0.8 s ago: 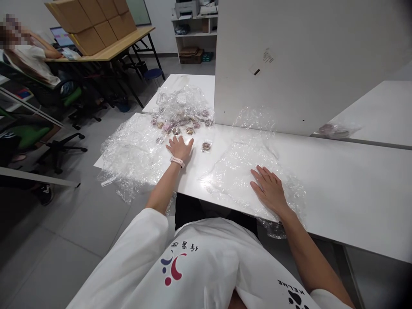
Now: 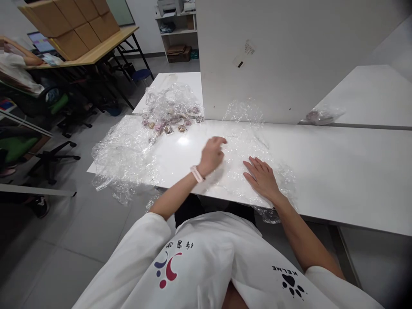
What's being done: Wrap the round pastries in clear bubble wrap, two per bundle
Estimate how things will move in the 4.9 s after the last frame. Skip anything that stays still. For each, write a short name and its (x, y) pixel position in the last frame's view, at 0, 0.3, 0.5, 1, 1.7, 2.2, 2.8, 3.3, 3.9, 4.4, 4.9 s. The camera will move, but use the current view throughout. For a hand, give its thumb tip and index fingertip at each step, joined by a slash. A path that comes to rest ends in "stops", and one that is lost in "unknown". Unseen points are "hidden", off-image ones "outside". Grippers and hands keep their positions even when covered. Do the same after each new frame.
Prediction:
clear bubble wrap sheet: (245, 159) (247, 158) (246, 160) (243, 160) (238, 169) (236, 171) (242, 171) (241, 171) (269, 156) (297, 141) (328, 124)
pair of round pastries: (210, 158) (229, 167) (244, 174) (239, 173) (233, 174) (232, 174) (241, 176) (240, 170) (270, 157) (299, 141) (328, 125)
left hand: (216, 153)/(226, 147) (257, 183)/(256, 167) (245, 208)/(252, 177) (231, 170)/(230, 176) (225, 169)/(225, 162) (223, 177)/(226, 172) (223, 180)/(231, 167) (232, 171)/(236, 157) (228, 164)/(231, 156) unknown
right hand: (246, 173)/(243, 163) (282, 183)/(289, 172) (282, 202)/(290, 205) (249, 154)/(239, 144) (233, 172)/(234, 166) (237, 175)/(237, 170) (252, 171)/(250, 169) (248, 182)/(250, 174) (274, 150)/(276, 150) unknown

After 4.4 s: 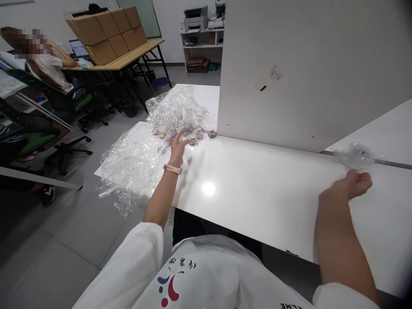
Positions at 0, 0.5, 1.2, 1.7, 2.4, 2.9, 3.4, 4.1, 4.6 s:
clear bubble wrap sheet: (322, 174) (361, 161) (361, 161) (361, 161) (361, 161) (361, 161) (361, 161) (361, 161) hidden
clear bubble wrap sheet: hidden (223, 171) (252, 192) (251, 197) (244, 194) (244, 194) (244, 194) (247, 190) (237, 180)
pair of round pastries: (322, 176) (361, 162) (361, 162) (361, 162) (361, 162) (361, 162) (361, 162) (361, 162) hidden
pair of round pastries: hidden hidden (194, 146) (194, 146) (196, 135) (195, 154) (264, 198) (253, 205) (256, 198)

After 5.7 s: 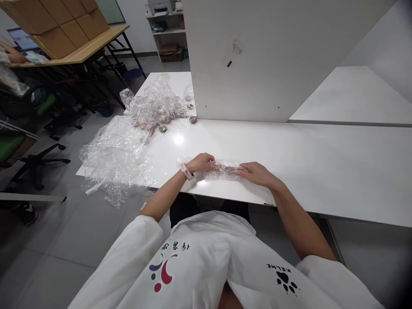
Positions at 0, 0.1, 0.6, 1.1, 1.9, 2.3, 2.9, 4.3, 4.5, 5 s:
clear bubble wrap sheet: (227, 168) (224, 169) (224, 167) (210, 158) (314, 118) (303, 111) stops
pair of round pastries: (226, 169) (224, 170) (223, 166) (209, 157) (314, 121) (302, 114) hidden hidden hidden hidden
left hand: (219, 169)/(214, 168) (216, 166)/(215, 159) (215, 166)/(215, 153) (209, 154)/(212, 158) unknown
right hand: (234, 172)/(242, 177) (233, 168)/(246, 175) (233, 169)/(242, 179) (230, 178)/(235, 167) (317, 116)/(318, 118) (306, 125)/(303, 117) (267, 153)/(249, 154) (224, 161)/(221, 152) stops

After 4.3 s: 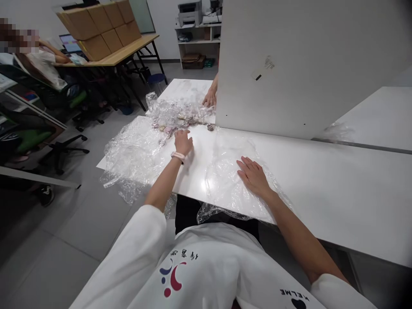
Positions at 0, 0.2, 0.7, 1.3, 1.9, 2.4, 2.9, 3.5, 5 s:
clear bubble wrap sheet: (237, 180) (237, 180) (237, 180) (237, 180) (237, 180) (251, 177) (245, 163) (244, 171) (237, 183)
pair of round pastries: hidden hidden hidden hidden (246, 176) (244, 180) (244, 180) (240, 182) (237, 186)
left hand: (190, 139)/(190, 133) (189, 138)/(186, 132) (198, 132)/(205, 129) (210, 132)/(213, 128) (233, 179)/(247, 171) (208, 200)/(211, 200) (214, 157)/(211, 159) (228, 190)/(234, 176) (221, 196)/(229, 181)
right hand: (240, 172)/(237, 162) (240, 171)/(237, 162) (240, 171)/(236, 162) (240, 171)/(236, 162) (245, 165)/(243, 158) (265, 221)/(255, 212) (270, 166)/(272, 167) (246, 188)/(242, 177) (246, 189)/(245, 185)

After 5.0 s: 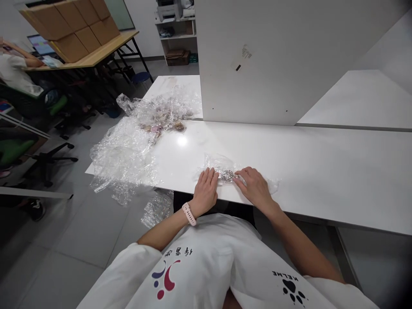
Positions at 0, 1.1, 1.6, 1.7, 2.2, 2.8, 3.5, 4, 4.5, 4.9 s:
clear bubble wrap sheet: (227, 173) (240, 181) (322, 129) (338, 119) (317, 120) (317, 120) (317, 120) (317, 120) hidden hidden
clear bubble wrap sheet: hidden hidden hidden hidden hidden (203, 156) (246, 171) (258, 177) (254, 180) (246, 176)
pair of round pastries: (226, 176) (239, 182) (324, 127) (338, 117) (316, 118) (316, 118) (316, 118) (316, 118) hidden hidden
left hand: (213, 188)/(219, 173) (237, 171)/(233, 166) (214, 163)/(214, 160) (203, 155)/(203, 151) (186, 117)/(185, 112) (236, 182)/(244, 183) (198, 167)/(197, 150) (198, 139)/(194, 138) (220, 160)/(221, 157) (210, 147)/(209, 145)
right hand: (236, 178)/(235, 175) (247, 185)/(240, 176) unknown

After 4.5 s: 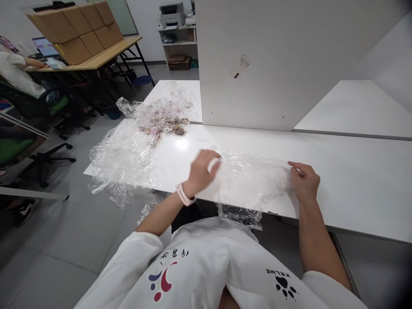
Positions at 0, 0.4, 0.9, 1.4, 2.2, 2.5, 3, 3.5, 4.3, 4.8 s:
clear bubble wrap sheet: (251, 183) (243, 179) (243, 179) (243, 179) (246, 176) (241, 168) (244, 170) (238, 172) (234, 170) (239, 170)
pair of round pastries: (178, 130) (178, 130) (187, 135) (212, 142) (235, 178) (235, 178) (238, 173) (234, 172) (232, 169) (236, 168)
left hand: (218, 163)/(219, 160) (208, 149)/(208, 148) (194, 142)/(192, 137) (213, 146)/(224, 142) (217, 195)/(216, 196) (214, 159)/(213, 158) (232, 175)/(237, 167) (231, 174)/(228, 166) (226, 165)/(222, 162) (235, 176)/(224, 159)
right hand: (294, 169)/(293, 163) (242, 177)/(238, 168) (241, 174)/(238, 166) (236, 168)/(233, 160) (256, 205)/(251, 203) (251, 169)/(250, 173) (252, 169)/(254, 159) (244, 175)/(243, 176) (242, 170)/(249, 173) (248, 179)/(247, 171)

